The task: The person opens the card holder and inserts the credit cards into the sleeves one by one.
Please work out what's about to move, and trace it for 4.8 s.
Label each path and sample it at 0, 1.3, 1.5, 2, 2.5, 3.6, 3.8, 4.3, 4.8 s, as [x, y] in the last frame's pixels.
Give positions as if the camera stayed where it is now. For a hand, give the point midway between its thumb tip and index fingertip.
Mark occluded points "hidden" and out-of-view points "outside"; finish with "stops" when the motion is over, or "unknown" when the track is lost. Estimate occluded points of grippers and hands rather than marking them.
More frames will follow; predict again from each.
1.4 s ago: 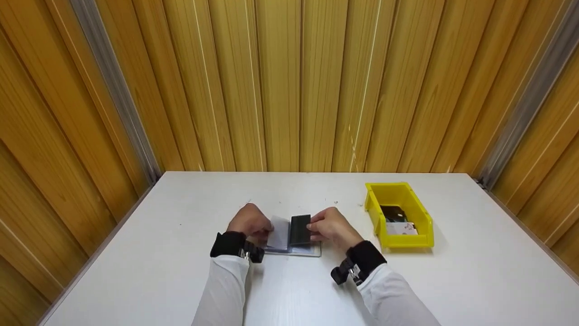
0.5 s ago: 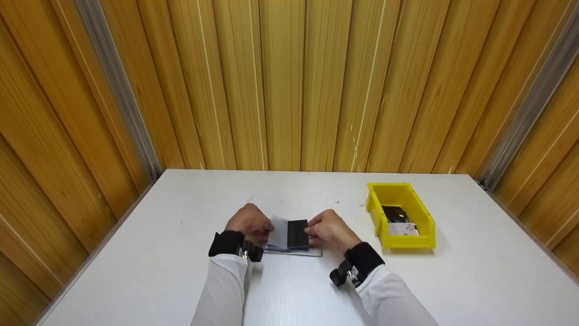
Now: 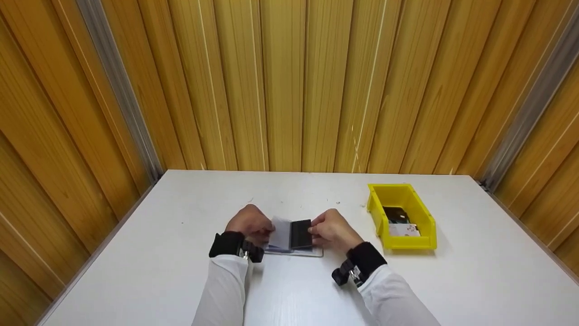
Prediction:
dark credit card: [301, 234] [301, 235] [301, 234] [305, 236] [302, 238] [298, 237] [297, 235] [291, 235] [289, 236]
right hand: [315, 232] [314, 233] [313, 234] [316, 234] [314, 236] [309, 235] [309, 233] [304, 233] [302, 236]

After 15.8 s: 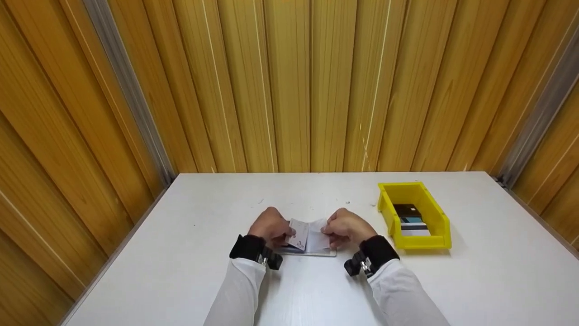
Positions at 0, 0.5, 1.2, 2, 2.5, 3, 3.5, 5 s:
white patterned credit card: [298, 235] [298, 234] [297, 233] [304, 234] [306, 235] [311, 236] [316, 236] [320, 239]
left hand: [295, 238] [294, 237] [295, 236] [302, 235] [303, 233] [304, 235] [306, 236] [316, 241]
right hand: [328, 236] [327, 237] [328, 236] [329, 235] [328, 235] [334, 235] [337, 235] [344, 233]

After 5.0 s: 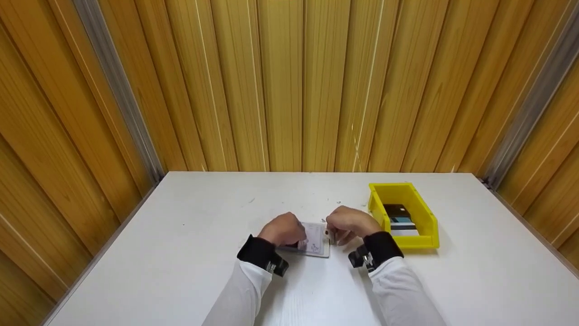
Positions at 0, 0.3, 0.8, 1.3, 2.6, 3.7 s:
dark credit card: [290, 244] [290, 244] [288, 234] [289, 231] hidden hidden
left hand: [307, 241] [293, 231] [287, 234] [287, 225] [312, 233] unknown
right hand: [334, 233] [331, 230] [335, 233] [336, 234] [322, 233] unknown

